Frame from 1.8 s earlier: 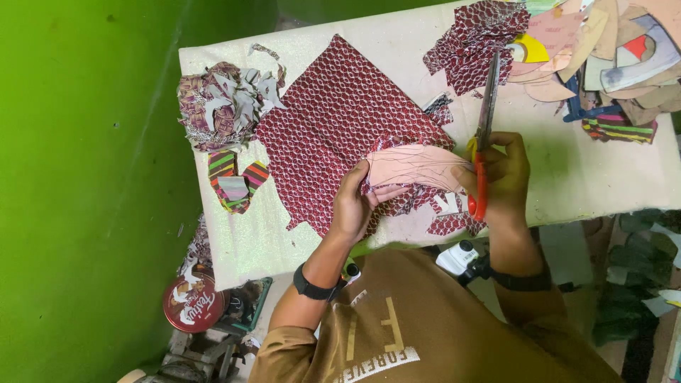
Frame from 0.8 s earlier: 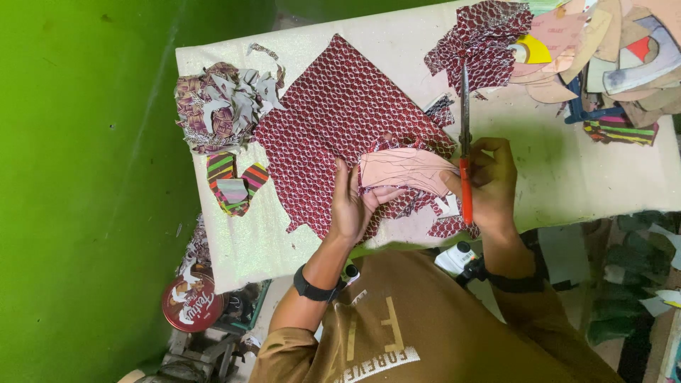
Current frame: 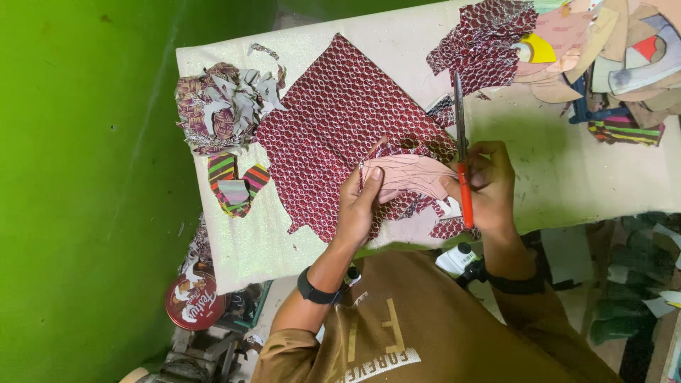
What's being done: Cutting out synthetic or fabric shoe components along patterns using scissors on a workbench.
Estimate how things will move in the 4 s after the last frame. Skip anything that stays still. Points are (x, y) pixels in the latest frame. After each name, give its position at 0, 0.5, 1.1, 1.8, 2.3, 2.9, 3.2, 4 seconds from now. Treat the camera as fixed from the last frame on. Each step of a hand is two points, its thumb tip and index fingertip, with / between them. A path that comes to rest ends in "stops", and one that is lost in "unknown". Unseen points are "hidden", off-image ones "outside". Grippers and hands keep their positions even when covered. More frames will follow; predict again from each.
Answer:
scissors with orange and yellow handles: (462, 153) (455, 155) (472, 145) (467, 148) (440, 164) (439, 162) (438, 162) (457, 169)
pink pattern template with maroon fabric piece: (408, 173) (404, 172) (402, 171) (410, 194) (407, 194) (407, 185) (402, 180) (382, 180)
left hand: (376, 170)/(382, 145) (376, 170)/(383, 147) (367, 169)/(376, 161) (383, 178)/(393, 174) (390, 177)/(399, 175) (398, 181)/(398, 171) (398, 179)/(397, 183) (378, 174)/(376, 170)
right hand: (442, 180)/(470, 153) (439, 180)/(466, 155) (447, 175)/(472, 150) (459, 185)/(455, 147) (423, 193)/(446, 158) (425, 183)/(454, 156) (422, 180)/(453, 155) (435, 197)/(452, 173)

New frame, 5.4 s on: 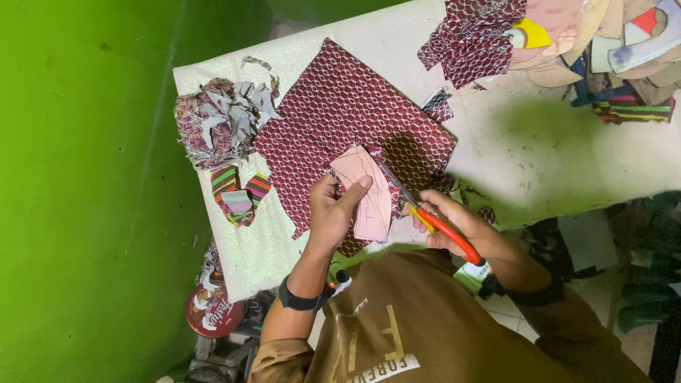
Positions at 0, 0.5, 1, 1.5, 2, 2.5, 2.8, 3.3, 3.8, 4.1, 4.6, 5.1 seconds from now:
scissors with orange and yellow handles: (419, 211) (416, 208) (425, 208) (448, 208) (479, 208) (501, 211) (517, 212) (523, 211) (522, 213) (521, 212) (526, 210) (524, 207)
pink pattern template with maroon fabric piece: (367, 189) (371, 194) (380, 194) (408, 193) (435, 198) (466, 199) (480, 203) (483, 205) (489, 209) (492, 209) (496, 210) (489, 207)
left hand: (367, 182)/(366, 178) (368, 183)/(367, 180) (376, 182)/(374, 183) (405, 181)/(405, 180) (433, 184)/(430, 192) (460, 186)/(460, 179) (474, 188)/(471, 180) (477, 190)/(465, 176) (484, 193)/(467, 171) (487, 191)/(472, 172) (491, 192)/(476, 171) (484, 191)/(484, 181)
right hand: (428, 239)/(418, 197) (415, 249)/(412, 209) (423, 246)/(431, 215) (465, 212)/(449, 222) (503, 260)/(490, 216) (529, 264)/(507, 197) (550, 265)/(522, 222) (550, 268)/(526, 203) (551, 271)/(536, 194) (552, 265)/(533, 192) (556, 267)/(526, 205) (556, 266)/(524, 203)

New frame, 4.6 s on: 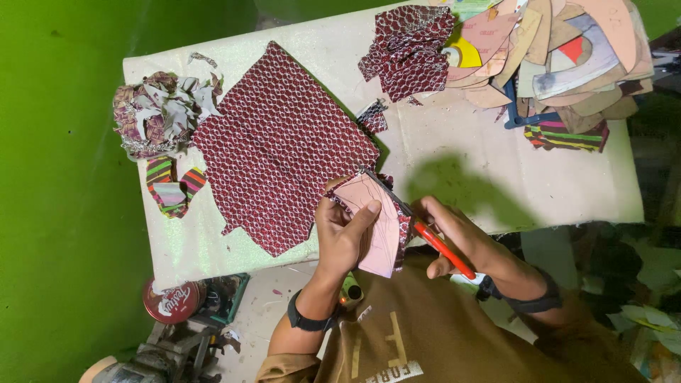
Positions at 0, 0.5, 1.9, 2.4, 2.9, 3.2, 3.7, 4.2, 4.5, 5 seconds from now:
scissors with orange and yellow handles: (415, 222) (412, 220) (416, 220) (414, 218) (413, 215) (410, 211) (425, 170) (411, 172) (415, 179) (440, 224)
pink pattern template with maroon fabric piece: (379, 221) (376, 218) (378, 227) (377, 226) (378, 227) (376, 230) (381, 233) (382, 236) (378, 240) (357, 238)
left hand: (374, 204)/(363, 182) (372, 202)/(374, 192) (378, 209)/(376, 196) (377, 208)/(377, 195) (380, 208)/(379, 195) (379, 211)/(379, 198) (391, 220)/(393, 208) (394, 225)/(394, 218) (396, 221)/(397, 219) (371, 222)/(375, 223)
right hand: (429, 279)/(422, 217) (427, 278)/(420, 215) (428, 270)/(427, 211) (434, 271)/(428, 206) (428, 273)/(420, 210) (424, 269)/(417, 217) (412, 207)/(416, 176) (399, 207)/(408, 180) (404, 211)/(413, 185) (454, 267)/(438, 220)

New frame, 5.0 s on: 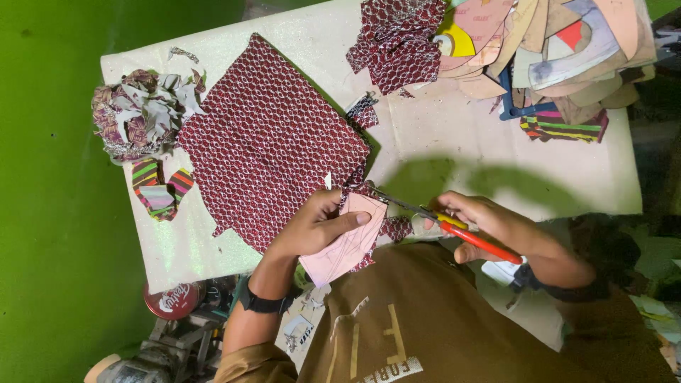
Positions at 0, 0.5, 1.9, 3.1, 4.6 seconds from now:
scissors with orange and yellow handles: (434, 217) (430, 222) (425, 223) (425, 228) (422, 228)
pink pattern template with maroon fabric piece: (349, 236) (352, 239) (353, 243) (350, 248) (347, 252)
left hand: (363, 219)/(367, 220) (367, 219)/(377, 215) (370, 223)/(374, 222) (367, 227)/(364, 234) (367, 231)/(355, 241)
right hand: (450, 260)/(432, 213) (443, 265)/(427, 218) (436, 266)/(429, 224) (462, 283)/(429, 237) (469, 288)/(421, 232)

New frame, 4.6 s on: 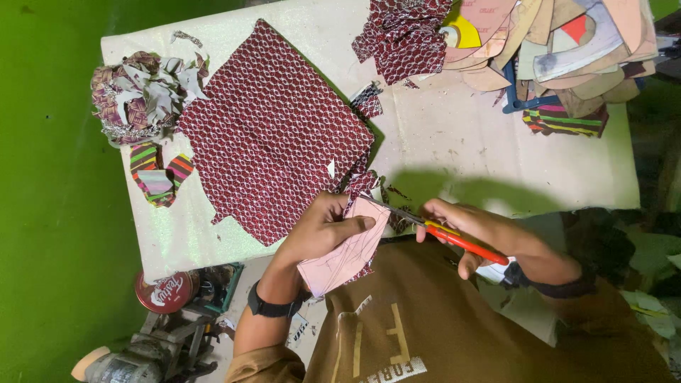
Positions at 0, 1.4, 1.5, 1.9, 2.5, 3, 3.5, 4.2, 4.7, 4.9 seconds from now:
scissors with orange and yellow handles: (425, 223) (424, 228) (425, 228) (425, 229) (422, 228) (420, 227) (420, 228) (414, 228) (407, 229) (402, 223)
pink pattern template with maroon fabric piece: (348, 245) (348, 245) (348, 246) (347, 248) (348, 250) (347, 251) (349, 254) (348, 257) stops
left hand: (369, 225)/(356, 234) (368, 225)/(368, 228) (365, 226)/(342, 237) (367, 226)/(365, 233) (368, 229)/(351, 241) (370, 231)/(344, 242) (375, 234)/(347, 244) (377, 239)/(359, 246) (371, 241)/(352, 248) (370, 240)/(355, 245)
right hand: (470, 284)/(423, 228) (474, 281)/(418, 218) (474, 283)/(424, 210) (474, 286)/(431, 227) (461, 285)/(428, 227) (451, 282)/(425, 210) (450, 285)/(426, 222) (449, 291)/(417, 222) (434, 286)/(411, 218) (420, 280)/(408, 221)

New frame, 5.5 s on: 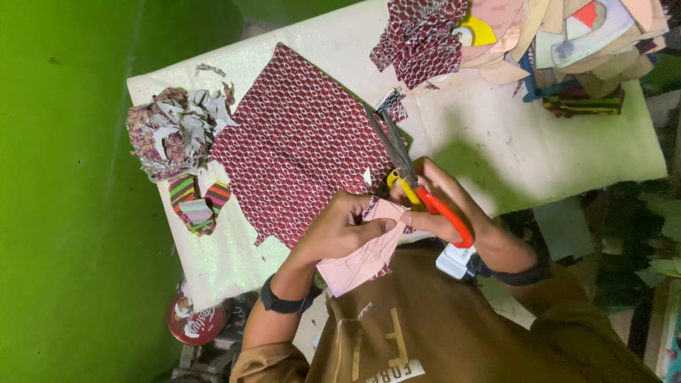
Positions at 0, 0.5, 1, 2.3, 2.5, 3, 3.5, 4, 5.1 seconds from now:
scissors with orange and yellow handles: (411, 178) (386, 191) (395, 179) (371, 156) (368, 159) (402, 183) (446, 211) (471, 201) (469, 201)
pink pattern template with maroon fabric piece: (366, 248) (354, 247) (363, 223) (312, 176) (310, 174) (310, 163) (371, 150) (410, 148) (411, 152)
left hand: (390, 224)/(394, 219) (380, 227)/(376, 224) (353, 226)/(349, 215) (328, 189)/(311, 169) (326, 185)/(318, 176) (325, 176)/(315, 168) (384, 167)/(379, 161) (423, 165)/(416, 158) (420, 166)/(418, 160)
right hand: (404, 214)/(402, 184) (383, 221)/(390, 189) (389, 215)/(396, 184) (343, 183)/(362, 169) (342, 183)/(361, 169) (406, 213)/(405, 199) (449, 241)/(445, 221) (477, 226)/(472, 213) (483, 214)/(483, 218)

